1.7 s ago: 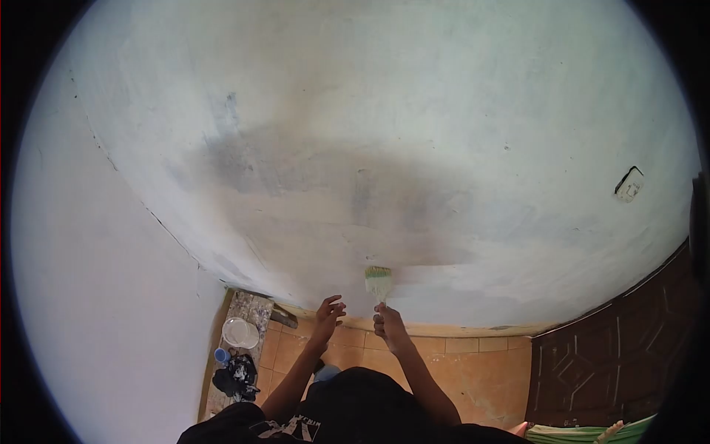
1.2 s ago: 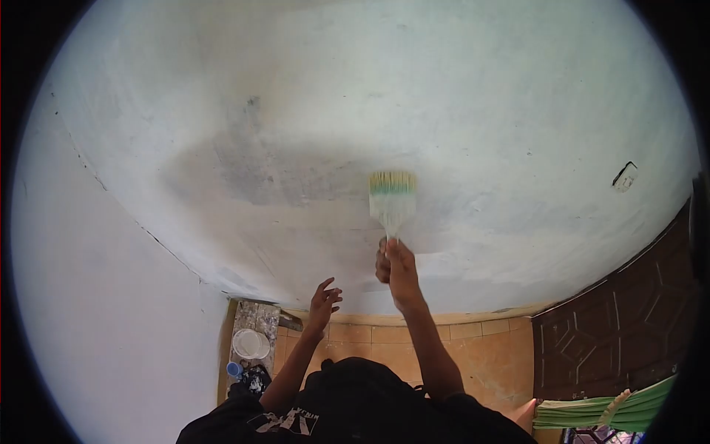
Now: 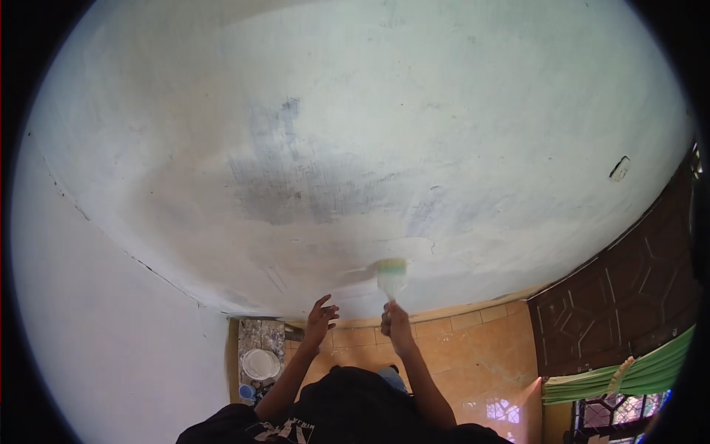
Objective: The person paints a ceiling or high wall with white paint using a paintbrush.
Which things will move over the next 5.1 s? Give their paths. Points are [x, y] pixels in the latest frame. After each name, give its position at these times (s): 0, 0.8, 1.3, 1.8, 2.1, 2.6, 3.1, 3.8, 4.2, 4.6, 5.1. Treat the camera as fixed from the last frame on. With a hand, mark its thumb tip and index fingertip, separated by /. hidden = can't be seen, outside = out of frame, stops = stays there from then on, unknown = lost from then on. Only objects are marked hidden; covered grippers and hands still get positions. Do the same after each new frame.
wide paintbrush with green and yellow bristles: [392, 277] [431, 216] [387, 287] [439, 207] [397, 275] [396, 260] [403, 246] [404, 235] [401, 254] [389, 280] [423, 243]
left hand: [333, 308]/[330, 297] [340, 307]/[340, 297] [333, 307]/[332, 298] [334, 310]/[335, 301] [333, 308]/[330, 297] [335, 292]/[323, 277] [328, 274]/[318, 260] [326, 273]/[323, 260] [323, 274]/[320, 260] [332, 292]/[323, 278] [348, 290]/[342, 273]
right hand: [394, 301]/[387, 313] [429, 249]/[420, 268] [389, 307]/[384, 315] [440, 250]/[426, 268] [399, 299]/[393, 313] [409, 290]/[397, 302] [402, 277]/[392, 290] [414, 284]/[400, 292] [399, 282]/[393, 295] [395, 301]/[387, 311] [425, 274]/[415, 289]

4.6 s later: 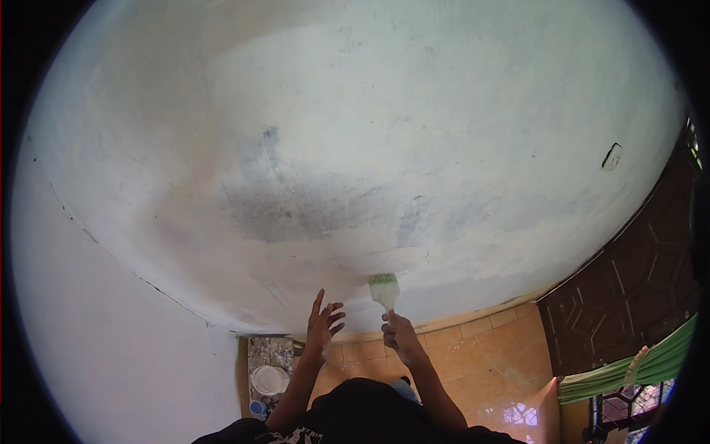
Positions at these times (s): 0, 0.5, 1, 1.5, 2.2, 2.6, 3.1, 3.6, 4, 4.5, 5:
wide paintbrush with green and yellow bristles: [385, 291] [415, 253] [418, 279] [460, 225] [449, 254] [461, 230] [442, 286] [481, 222] [445, 296] [514, 204] [450, 296]
left hand: [330, 305]/[322, 292] [346, 302]/[339, 286] [374, 299]/[363, 286] [397, 290]/[380, 278] [399, 288]/[382, 276] [406, 287]/[385, 275] [416, 288]/[397, 277] [424, 287]/[406, 275] [423, 292]/[405, 280] [431, 288]/[412, 277] [433, 286]/[415, 274]
right hand: [392, 310]/[385, 321] [418, 282]/[410, 297] [428, 301]/[421, 311] [466, 255]/[458, 272] [464, 283]/[457, 297] [465, 258]/[460, 276] [449, 305]/[444, 316] [486, 251]/[479, 266] [451, 311]/[447, 321] [520, 237]/[509, 256] [456, 311]/[454, 322]

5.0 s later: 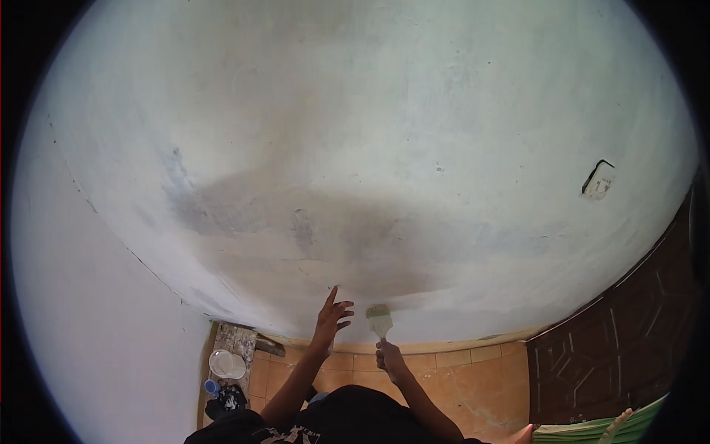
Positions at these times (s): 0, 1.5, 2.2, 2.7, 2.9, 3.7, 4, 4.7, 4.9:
wide paintbrush with green and yellow bristles: [379, 321] [428, 242] [388, 311] [432, 245] [408, 288] [399, 242] [379, 298] [376, 279] [373, 297]
left hand: [344, 304]/[336, 289] [327, 306]/[324, 294] [329, 307]/[329, 295] [345, 313]/[345, 299] [346, 310]/[344, 296] [342, 305]/[340, 293] [331, 305]/[329, 293] [314, 321]/[311, 311] [318, 325]/[315, 316]
right hand: [383, 338]/[378, 348] [426, 279]/[415, 302] [391, 328]/[384, 338] [427, 283]/[417, 302] [408, 312]/[399, 328] [404, 279]/[393, 300] [381, 320]/[375, 335] [376, 304]/[365, 322] [372, 316]/[364, 329]

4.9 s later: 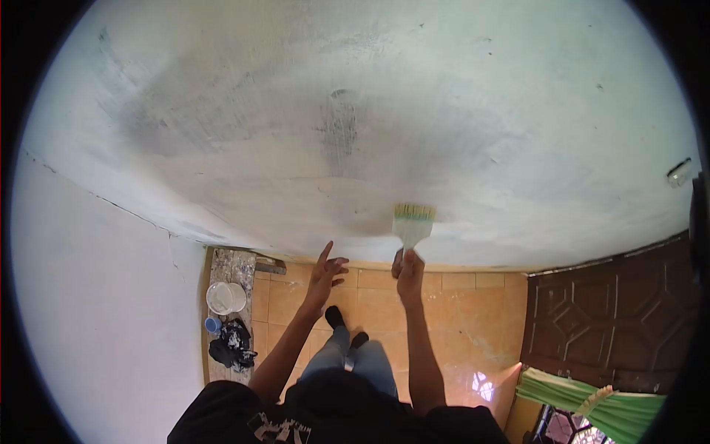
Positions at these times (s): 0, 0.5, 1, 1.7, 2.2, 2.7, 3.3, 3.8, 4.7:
wide paintbrush with green and yellow bristles: [413, 225] [382, 253] [381, 232] [358, 221] [348, 258] [341, 215] [338, 251] [334, 232] [327, 235]
left hand: [339, 262]/[332, 246] [340, 280]/[332, 267] [324, 281]/[317, 270] [296, 292]/[291, 278] [296, 290]/[293, 277] [299, 289]/[297, 277] [290, 291]/[288, 279] [293, 290]/[293, 278] [263, 276]/[264, 263]
right hand: [412, 252]/[399, 267] [386, 271]/[378, 281] [380, 254]/[371, 269] [353, 258]/[341, 272] [349, 276]/[340, 283] [339, 250]/[332, 264] [342, 268]/[334, 279] [334, 256]/[329, 272] [323, 260]/[321, 272]

